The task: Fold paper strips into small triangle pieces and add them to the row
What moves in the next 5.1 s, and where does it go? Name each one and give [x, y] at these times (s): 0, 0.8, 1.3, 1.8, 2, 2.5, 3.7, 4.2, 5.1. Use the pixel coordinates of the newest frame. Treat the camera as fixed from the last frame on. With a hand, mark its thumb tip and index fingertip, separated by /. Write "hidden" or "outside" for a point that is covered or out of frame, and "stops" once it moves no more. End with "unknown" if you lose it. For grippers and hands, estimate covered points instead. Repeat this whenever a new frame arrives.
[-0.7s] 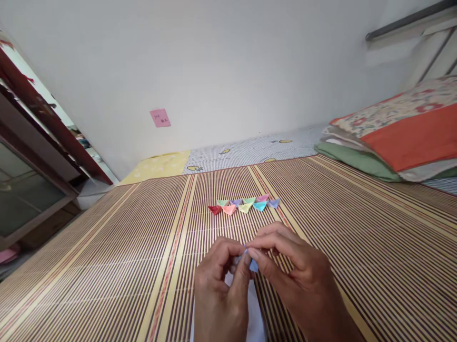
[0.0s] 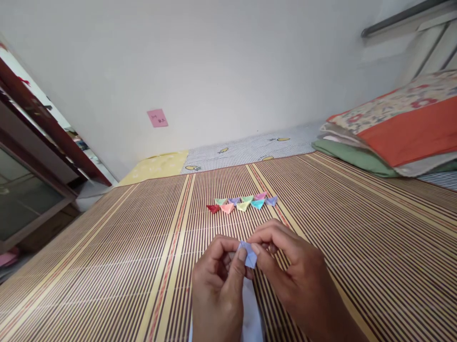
small folded blue paper triangle: [248, 255] [247, 253] [250, 255] [252, 250] [250, 249] [256, 248] [262, 254] [263, 270] [254, 257]
left hand: [250, 245]/[250, 258] [249, 247]/[252, 259] [253, 250]/[257, 261] [246, 248]/[252, 252] [246, 248]/[252, 250] [259, 254]/[267, 257] [244, 254]/[242, 238] [259, 266]/[269, 276] [254, 251]/[256, 266]
right hand: [256, 243]/[251, 254] [259, 243]/[251, 251] [264, 242]/[258, 250] [276, 239]/[263, 245] [266, 244]/[258, 250] [271, 241]/[256, 248] [268, 241]/[264, 255] [266, 252]/[265, 263] [268, 241]/[265, 256]

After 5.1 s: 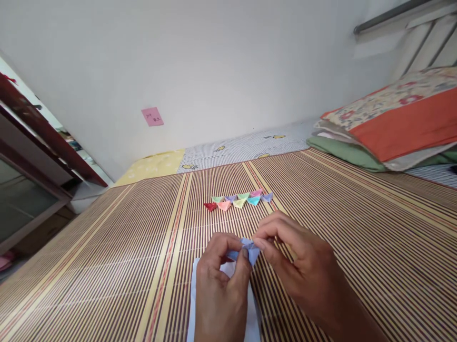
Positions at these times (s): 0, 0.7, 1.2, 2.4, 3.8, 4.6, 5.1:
small folded blue paper triangle: [248, 251] [244, 248] [241, 247] [255, 243] [240, 242] [256, 238] [258, 241]
left hand: [248, 246]/[251, 259] [246, 246]/[251, 252] [240, 246]/[245, 247] [249, 247]/[255, 249] [238, 243]/[240, 244] [246, 248]/[262, 248] [247, 246]/[262, 249]
right hand: [261, 235]/[258, 250] [262, 240]/[257, 249] [264, 240]/[254, 245] [275, 234]/[265, 242] [255, 241]/[242, 251] [268, 232]/[264, 241] [270, 237]/[263, 244]

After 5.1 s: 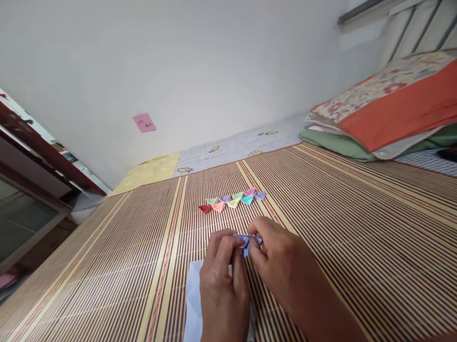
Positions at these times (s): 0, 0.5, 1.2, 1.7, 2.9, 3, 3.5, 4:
small folded blue paper triangle: [246, 242] [238, 244] [237, 239] [240, 237] [235, 245] [234, 244] [233, 240] [236, 248]
left hand: [235, 248]/[249, 250] [237, 246]/[244, 247] [231, 242]/[237, 244] [239, 241]/[234, 231] [235, 235]/[234, 240] [232, 234]/[231, 239] [211, 230]/[231, 229] [224, 237]/[237, 232]
right hand: [258, 237]/[251, 244] [255, 235]/[251, 245] [246, 239]/[239, 235] [254, 230]/[249, 238] [244, 236]/[242, 239] [244, 237]/[233, 234] [239, 237]/[233, 243] [234, 242]/[232, 249]

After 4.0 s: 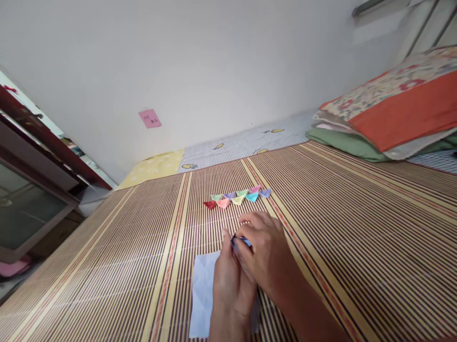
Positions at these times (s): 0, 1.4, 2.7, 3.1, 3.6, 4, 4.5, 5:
small folded blue paper triangle: [241, 243] [243, 242] [283, 207] [268, 178] [267, 186] stops
left hand: [229, 232]/[243, 228] [221, 229]/[238, 223] [204, 230]/[209, 223] [211, 233]/[212, 224] [214, 232]/[216, 225] [213, 232]/[218, 225] [213, 231]/[216, 225] [212, 233]/[213, 226]
right hand: [240, 237]/[238, 244] [253, 232]/[252, 240] [288, 199]/[287, 206] [266, 175]/[267, 169] [266, 184]/[265, 178] unknown

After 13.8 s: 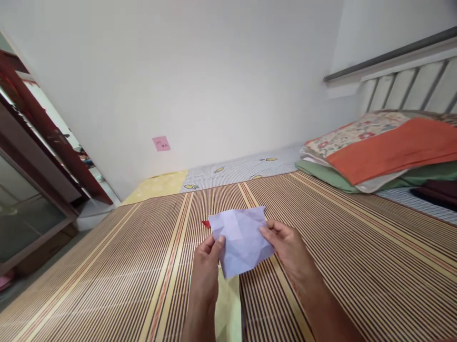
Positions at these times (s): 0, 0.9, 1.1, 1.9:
creased lavender paper sheet: [241, 239] [237, 233] [235, 236] [221, 241]
left hand: [227, 235]/[230, 234] [218, 241]/[215, 249] [217, 241]/[213, 250] [224, 239]/[221, 254]
right hand: [259, 227]/[260, 234] [255, 234]/[260, 242] [251, 235]/[255, 237] [245, 229]/[245, 236]

